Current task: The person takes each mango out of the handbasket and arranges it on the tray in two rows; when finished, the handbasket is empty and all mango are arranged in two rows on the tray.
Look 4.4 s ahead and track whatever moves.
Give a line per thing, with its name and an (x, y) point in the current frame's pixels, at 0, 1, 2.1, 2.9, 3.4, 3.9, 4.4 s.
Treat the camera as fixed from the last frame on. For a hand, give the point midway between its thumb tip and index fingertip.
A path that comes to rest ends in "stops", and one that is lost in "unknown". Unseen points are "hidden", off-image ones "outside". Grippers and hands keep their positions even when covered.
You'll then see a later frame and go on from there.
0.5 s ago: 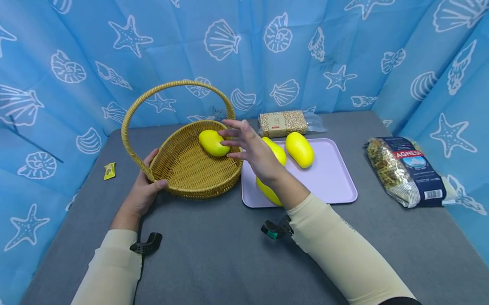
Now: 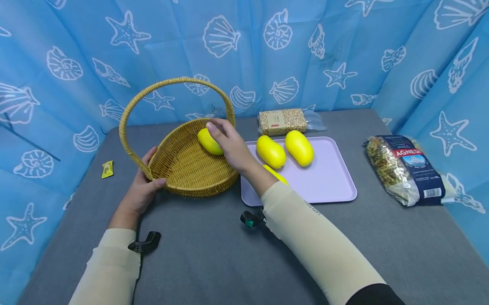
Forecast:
yellow mango: (212, 141) (200, 150) (197, 157) (190, 147) (192, 147) (210, 157) (253, 161)
right hand: (215, 122) (200, 149) (200, 155) (194, 148) (198, 147) (216, 158) (260, 163)

